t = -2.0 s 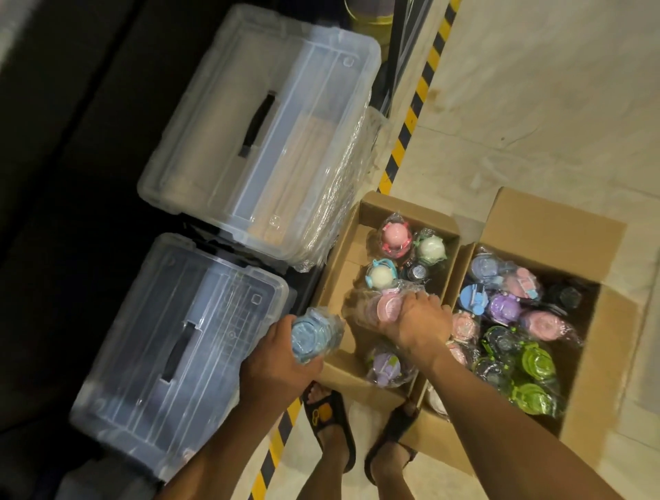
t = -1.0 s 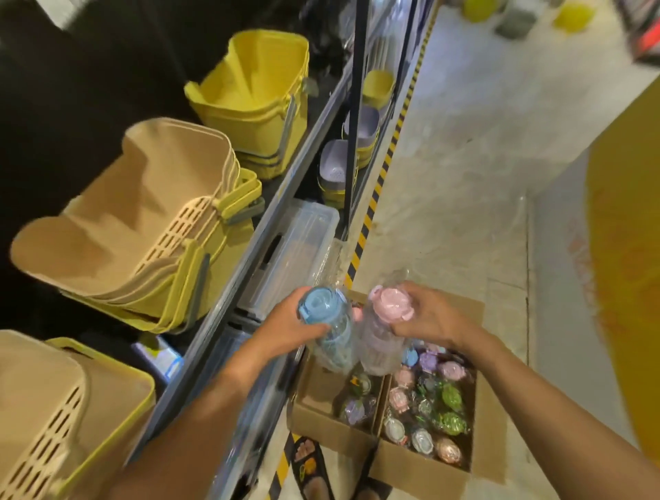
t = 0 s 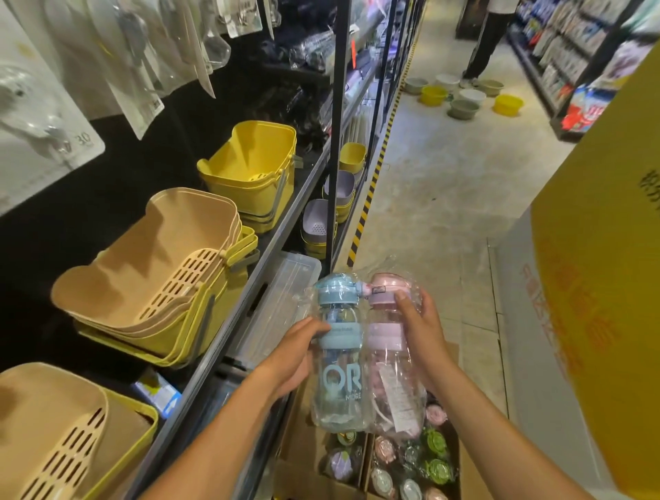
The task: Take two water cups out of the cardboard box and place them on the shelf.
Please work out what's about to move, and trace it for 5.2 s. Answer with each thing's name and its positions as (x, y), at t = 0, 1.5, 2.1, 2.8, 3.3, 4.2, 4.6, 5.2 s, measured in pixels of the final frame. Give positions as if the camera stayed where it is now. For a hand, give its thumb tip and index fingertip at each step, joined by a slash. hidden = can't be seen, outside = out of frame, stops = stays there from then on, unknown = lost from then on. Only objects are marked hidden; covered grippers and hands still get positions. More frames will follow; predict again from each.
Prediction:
light blue water bottle in plastic bag: (339, 350) (289, 343) (318, 417) outside hidden hidden hidden hidden
pale pink water bottle in plastic bag: (392, 348) (334, 342) (366, 395) outside hidden hidden hidden hidden
left hand: (332, 326)/(337, 328) (290, 346)/(289, 337) (333, 412)/(304, 397) outside unknown
right hand: (399, 294)/(407, 282) (333, 345)/(338, 320) (373, 417)/(357, 386) outside unknown

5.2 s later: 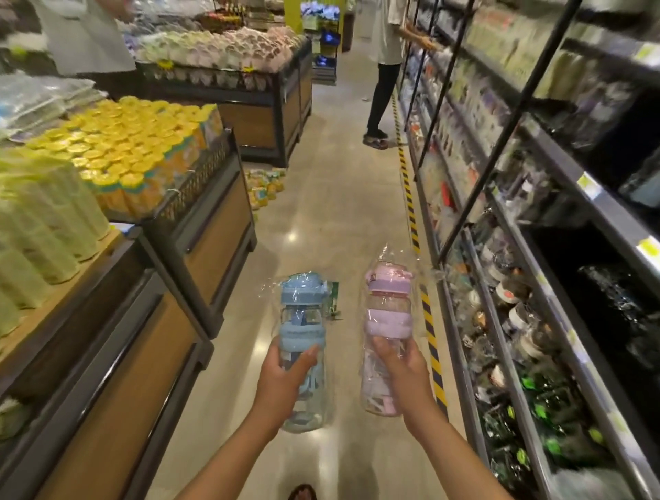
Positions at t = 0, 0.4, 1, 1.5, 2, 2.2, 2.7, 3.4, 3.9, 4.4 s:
light blue water bottle in plastic bag: (303, 348) (326, 253) (370, 164) (415, 136) (497, 141) (526, 129) (564, 96) (576, 69) (608, 22) (611, 26)
pale pink water bottle in plastic bag: (389, 336) (389, 251) (419, 165) (454, 148) (533, 154) (558, 150) (585, 125) (591, 101) outside outside
left hand: (315, 349)/(301, 330) (337, 252)/(325, 246) (378, 163)/(368, 159) (420, 137)/(417, 133) (502, 144)/(502, 139) (527, 128)/(533, 126) (560, 97)/(577, 92) (569, 71)/(590, 64) (598, 28)/(623, 16) (604, 27)/(628, 17)
right hand: (373, 342)/(379, 327) (375, 254)/(382, 252) (410, 166)/(416, 171) (442, 148)/(455, 153) (520, 151)/(537, 159) (545, 145)/(563, 155) (566, 119)/(592, 130) (571, 98)/(601, 104) (644, 20)/outside outside

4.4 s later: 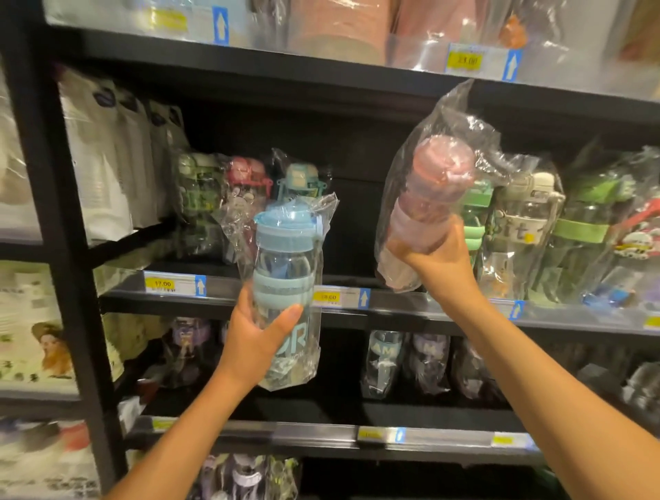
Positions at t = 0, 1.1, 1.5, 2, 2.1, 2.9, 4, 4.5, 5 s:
light blue water bottle in plastic bag: (285, 294) (276, 291) (283, 238) (319, 190) (330, 202) (341, 221) (354, 224) hidden hidden
pale pink water bottle in plastic bag: (425, 211) (403, 235) (402, 236) (402, 236) (402, 236) (402, 236) (402, 236) hidden hidden
left hand: (298, 307)/(278, 270) (292, 305)/(273, 269) (296, 255)/(283, 224) (350, 223)/(323, 199) (353, 236)/(332, 210) (349, 246)/(336, 229) (468, 396)/(437, 327) outside outside
right hand: (388, 244)/(425, 216) (373, 254)/(404, 236) (385, 270)/(411, 242) (409, 296)/(444, 260) (411, 298)/(441, 263) (411, 304)/(437, 265) (564, 409)/(572, 365) outside outside

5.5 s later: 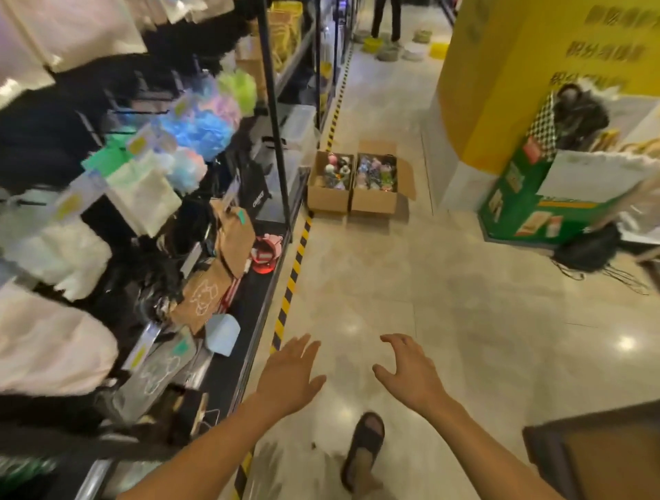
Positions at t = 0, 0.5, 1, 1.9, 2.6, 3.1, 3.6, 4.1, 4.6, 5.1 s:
blue-handled water bottle with cream lid: (330, 170) (330, 170) (330, 170) (330, 170) (330, 170) (330, 170) (328, 168) (320, 160) (319, 154) (321, 148)
hot pink handled water bottle in plastic bag: (332, 160) (332, 160) (332, 160) (332, 160) (332, 160) (332, 160) (332, 160) (330, 159) (330, 153) (336, 137)
left hand: (326, 372)/(317, 336) (343, 253)/(335, 238) (335, 169)/(328, 166) (339, 103)/(336, 98) (332, 134)/(328, 132) (332, 170)/(326, 161) (330, 169)/(323, 164) (324, 162)/(317, 156) (323, 156)/(316, 150) (324, 148)/(317, 143)
right hand: (374, 365)/(382, 337) (376, 244)/(379, 235) (356, 169)/(359, 164) (356, 97)/(358, 99) (345, 125)/(345, 124) (344, 154)/(345, 150) (338, 152)/(338, 150) (330, 159)/(333, 157) (330, 150)/(336, 150) (339, 135)/(342, 131)

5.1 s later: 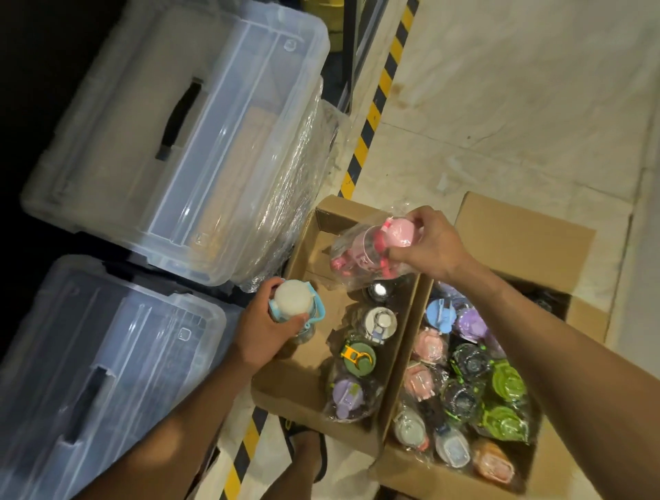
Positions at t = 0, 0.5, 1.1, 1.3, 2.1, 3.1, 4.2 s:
blue-handled water bottle with cream lid: (296, 309) (392, 344) hidden hidden hidden hidden hidden
hot pink handled water bottle in plastic bag: (373, 248) (564, 348) outside hidden hidden hidden hidden
left hand: (308, 319)/(288, 285) (398, 325)/(356, 257) unknown
right hand: (386, 256)/(405, 225) outside/(639, 229) unknown

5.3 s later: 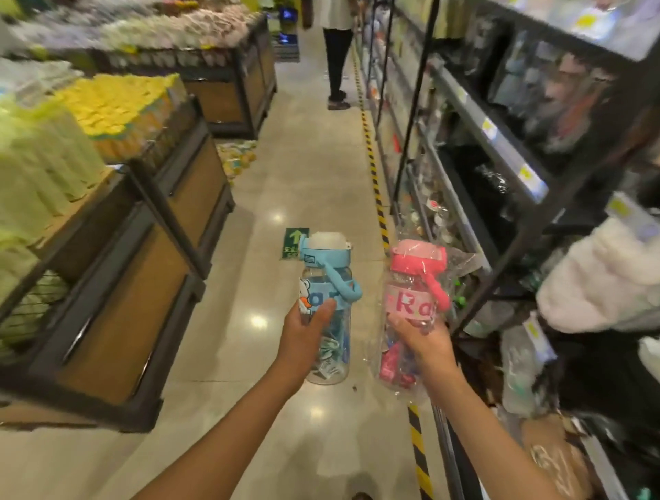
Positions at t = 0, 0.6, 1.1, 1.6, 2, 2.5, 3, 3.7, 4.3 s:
blue-handled water bottle with cream lid: (327, 307) (241, 201) (250, 141) (277, 100) (285, 79) (316, 57) (366, 42) (416, 9) outside
hot pink handled water bottle in plastic bag: (410, 314) (303, 195) (301, 141) (315, 92) (318, 77) (348, 62) (389, 45) (422, 18) outside
left hand: (336, 300)/(333, 297) (240, 190)/(246, 199) (247, 130)/(259, 141) (270, 85)/(285, 102) (280, 68)/(293, 84) (314, 46)/(323, 64) (367, 34)/(373, 46) (415, 4)/(421, 10) outside
right hand: (384, 318)/(399, 304) (288, 197)/(299, 195) (292, 142)/(296, 140) (306, 89)/(310, 93) (312, 76)/(315, 76) (342, 58)/(347, 62) (384, 42)/(390, 44) (415, 12)/(435, 15) outside

